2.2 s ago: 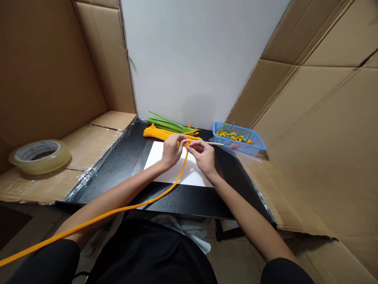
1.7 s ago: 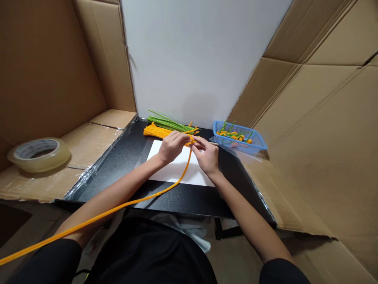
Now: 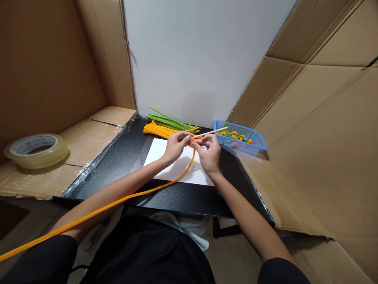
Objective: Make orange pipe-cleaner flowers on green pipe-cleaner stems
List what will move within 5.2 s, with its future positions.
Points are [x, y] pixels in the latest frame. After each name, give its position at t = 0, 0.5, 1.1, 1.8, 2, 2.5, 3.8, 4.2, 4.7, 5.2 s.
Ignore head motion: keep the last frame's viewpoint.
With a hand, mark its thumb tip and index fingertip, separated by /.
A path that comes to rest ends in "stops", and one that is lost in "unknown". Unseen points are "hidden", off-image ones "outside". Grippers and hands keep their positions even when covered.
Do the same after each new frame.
thin wooden stick: [206, 134] [208, 138] [209, 139] [211, 143] [211, 143] [210, 140] stops
left hand: [194, 136]/[193, 136] [195, 135]/[191, 141] [197, 135]/[190, 147] [194, 139]/[192, 148] [194, 140]/[192, 150] [196, 140]/[191, 151] [194, 140]/[193, 141] [195, 140]/[191, 147] [195, 140]/[192, 149] [195, 137]/[192, 151]
right hand: [191, 141]/[202, 140] [192, 143]/[193, 138] [192, 145]/[193, 141] [192, 144]/[195, 141] [192, 145]/[194, 143] [193, 146]/[194, 145] [193, 145]/[197, 140] [194, 145]/[195, 140] [194, 148]/[194, 143] [195, 147]/[195, 143]

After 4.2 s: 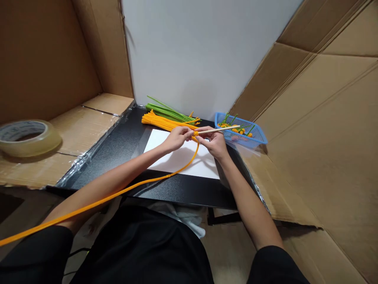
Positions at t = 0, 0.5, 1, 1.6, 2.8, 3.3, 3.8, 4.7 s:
long orange pipe cleaner: [156, 179] [156, 179] [156, 181] [155, 183] [149, 177] [148, 177] [152, 183] [149, 179]

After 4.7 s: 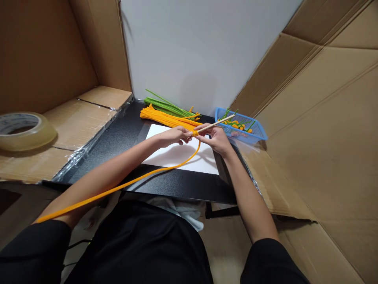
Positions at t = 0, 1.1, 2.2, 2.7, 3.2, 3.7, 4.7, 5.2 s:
long orange pipe cleaner: [148, 174] [150, 178] [156, 174] [158, 175] [159, 176] [161, 177] [162, 179] [175, 181]
left hand: [195, 134]/[191, 141] [192, 131]/[192, 131] [197, 134]/[191, 143] [194, 129]/[190, 131] [196, 126]/[192, 128] [196, 127]/[188, 137] [192, 128]/[190, 130] [190, 126]/[190, 128]
right hand: [195, 137]/[194, 131] [197, 130]/[198, 127] [197, 135]/[198, 130] [198, 130]/[199, 127] [198, 130]/[199, 127] [196, 138]/[195, 130] [196, 131]/[198, 128] [196, 134]/[196, 124]

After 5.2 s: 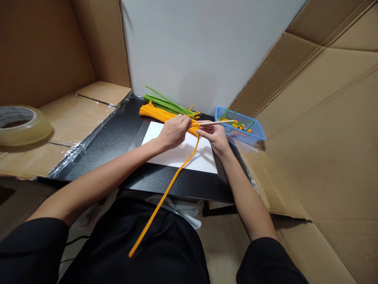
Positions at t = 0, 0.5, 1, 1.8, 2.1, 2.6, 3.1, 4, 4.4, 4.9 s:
long orange pipe cleaner: [174, 179] [175, 179] [177, 178] [187, 179] [187, 178] [195, 177] [207, 172] [206, 171] [205, 169] [207, 167]
left hand: [190, 124]/[190, 126] [194, 129]/[189, 135] [194, 129]/[192, 131] [196, 129]/[195, 140] [198, 135]/[196, 132] [194, 131]/[195, 132] [198, 130]/[195, 134] [200, 127]/[197, 136] [193, 128]/[191, 130] [198, 135]/[196, 131]

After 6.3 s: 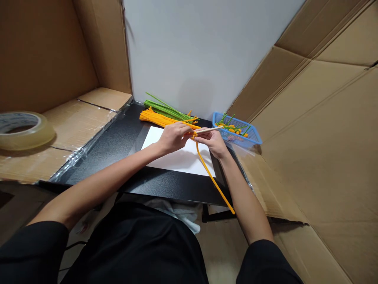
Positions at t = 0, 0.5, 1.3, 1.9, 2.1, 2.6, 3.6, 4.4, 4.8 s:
long orange pipe cleaner: [205, 166] [208, 163] [206, 163] [207, 163] [207, 163] [205, 164] [205, 163] [205, 163] [212, 162]
left hand: [190, 134]/[192, 135] [192, 135]/[189, 142] [192, 134]/[194, 132] [193, 134]/[195, 131] [191, 134]/[193, 132] [193, 133]/[194, 132] [197, 133]/[195, 133] [192, 131]/[193, 131] [195, 136]/[194, 138]
right hand: [194, 140]/[194, 133] [194, 139]/[195, 133] [193, 136]/[194, 131] [193, 137]/[195, 130] [193, 137]/[195, 131] [194, 136]/[196, 131] [195, 133]/[195, 131] [194, 132]/[196, 129] [196, 136]/[197, 130]

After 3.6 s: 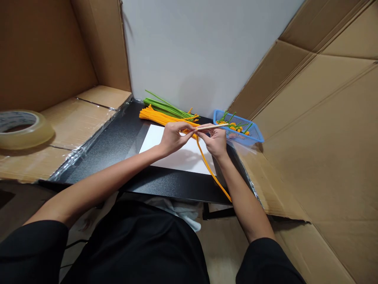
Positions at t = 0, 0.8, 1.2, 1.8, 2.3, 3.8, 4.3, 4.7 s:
long orange pipe cleaner: [206, 162] [205, 162] [213, 160] [213, 160] [210, 153] stops
left hand: [197, 131]/[196, 131] [192, 129]/[194, 129] [195, 134]/[195, 136] [194, 131]/[192, 132] [198, 131]/[195, 139] [196, 131]/[191, 138] [196, 134]/[194, 126] [197, 129]/[195, 128]

